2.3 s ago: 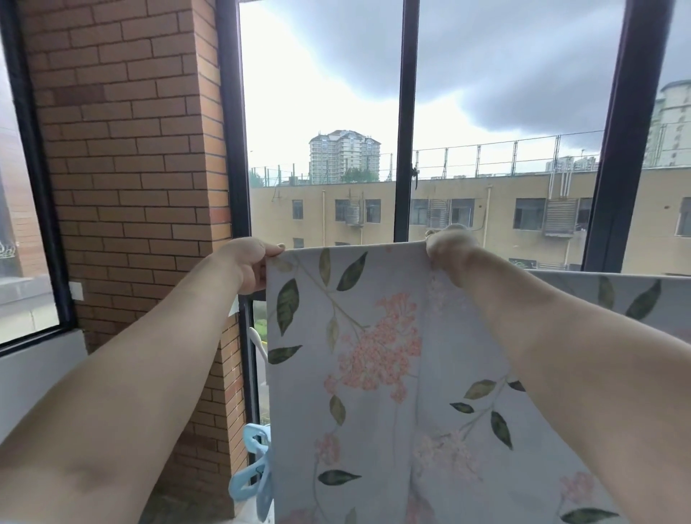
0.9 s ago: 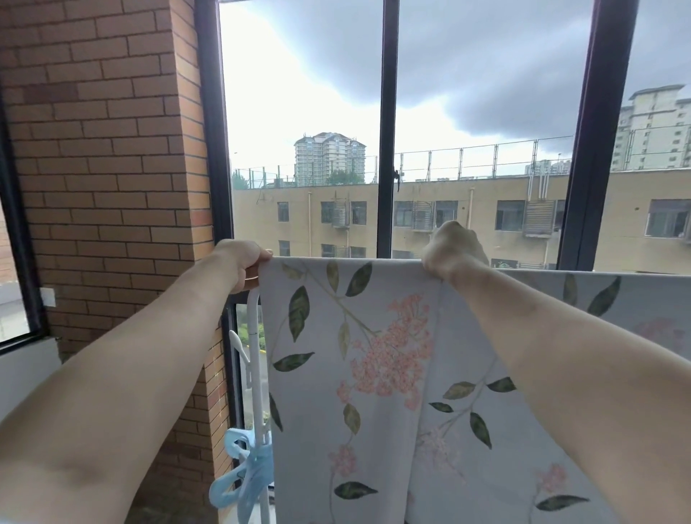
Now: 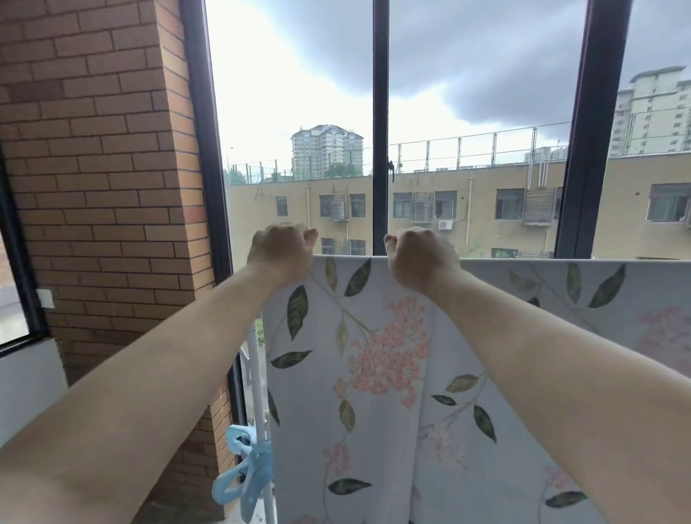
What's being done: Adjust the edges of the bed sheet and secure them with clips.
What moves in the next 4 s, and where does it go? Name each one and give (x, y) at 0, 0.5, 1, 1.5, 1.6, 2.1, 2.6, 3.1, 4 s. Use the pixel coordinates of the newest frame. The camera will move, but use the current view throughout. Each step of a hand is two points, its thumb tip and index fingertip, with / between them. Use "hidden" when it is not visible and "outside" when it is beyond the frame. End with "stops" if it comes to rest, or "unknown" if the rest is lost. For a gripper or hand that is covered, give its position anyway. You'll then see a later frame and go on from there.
floral bed sheet: (453, 391) (469, 400) (470, 406) (455, 413) stops
large blue plastic clip: (241, 481) (241, 481) (241, 481) (241, 481) (242, 473) (239, 472) (240, 479) (243, 480) (225, 393)
left hand: (313, 229)/(303, 240) (318, 242)/(309, 264) (316, 259)/(299, 250) (240, 450)/(220, 443) (251, 471)/(219, 446) (262, 503)/(223, 482) (252, 492)/(226, 502) (248, 486)/(225, 495) (223, 406)/(207, 401)
right hand: (394, 236)/(401, 254) (425, 243)/(436, 267) (420, 249)/(430, 256) (297, 414)/(304, 438) (288, 433)/(297, 463) (280, 463)/(288, 494) (274, 458)/(284, 495) (285, 459)/(294, 487) (220, 446)/(219, 420)

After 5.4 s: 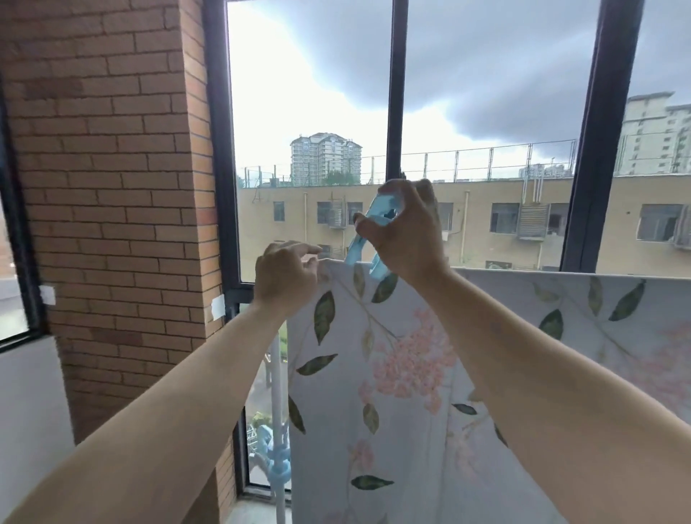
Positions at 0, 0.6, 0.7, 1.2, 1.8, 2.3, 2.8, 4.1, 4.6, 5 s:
floral bed sheet: (470, 405) (443, 388) (442, 387) (442, 403) stops
large blue plastic clip: (374, 236) (349, 253) (350, 252) (338, 245) (349, 246) (349, 246) (349, 246) (349, 246) (349, 246) hidden
large blue plastic clip: (271, 454) (271, 454) (271, 454) (271, 454) (271, 454) (280, 445) (296, 453) (480, 379) outside outside
left hand: (311, 258)/(320, 252) (313, 260)/(318, 259) (315, 260)/(321, 260) (298, 259)/(300, 249) (251, 420)/(260, 422) (292, 447)/(289, 443) (275, 465)/(295, 437) (354, 350)/(349, 342) (654, 343)/(652, 335) outside
right hand: (356, 220)/(379, 196) (320, 229)/(336, 215) (321, 229)/(337, 218) (314, 225)/(322, 215) (304, 380)/(301, 388) (316, 456)/(315, 415) (319, 496)/(329, 434) (439, 400)/(462, 379) outside outside

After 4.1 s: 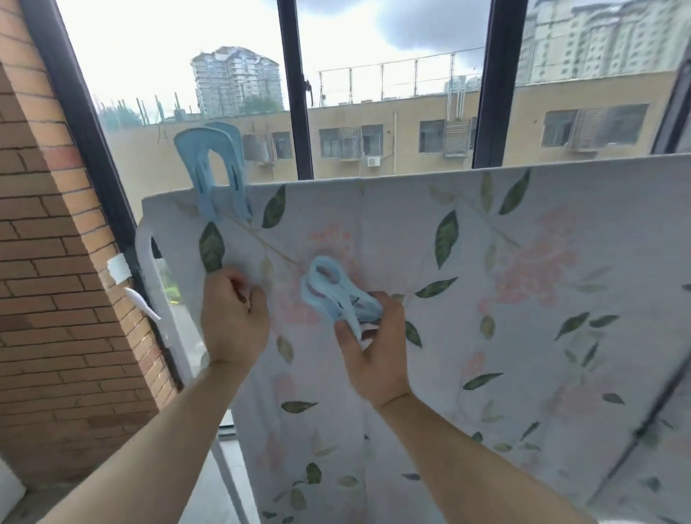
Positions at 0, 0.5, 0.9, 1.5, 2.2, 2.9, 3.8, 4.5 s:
floral bed sheet: (453, 340) (453, 340) (453, 340) (453, 340) outside outside stops
large blue plastic clip: (340, 296) outside outside outside outside outside outside outside
left hand: (250, 289)/(242, 281) (528, 228)/(527, 221) outside outside outside outside outside outside
right hand: (339, 322)/(363, 296) (632, 229)/outside outside outside outside outside outside outside

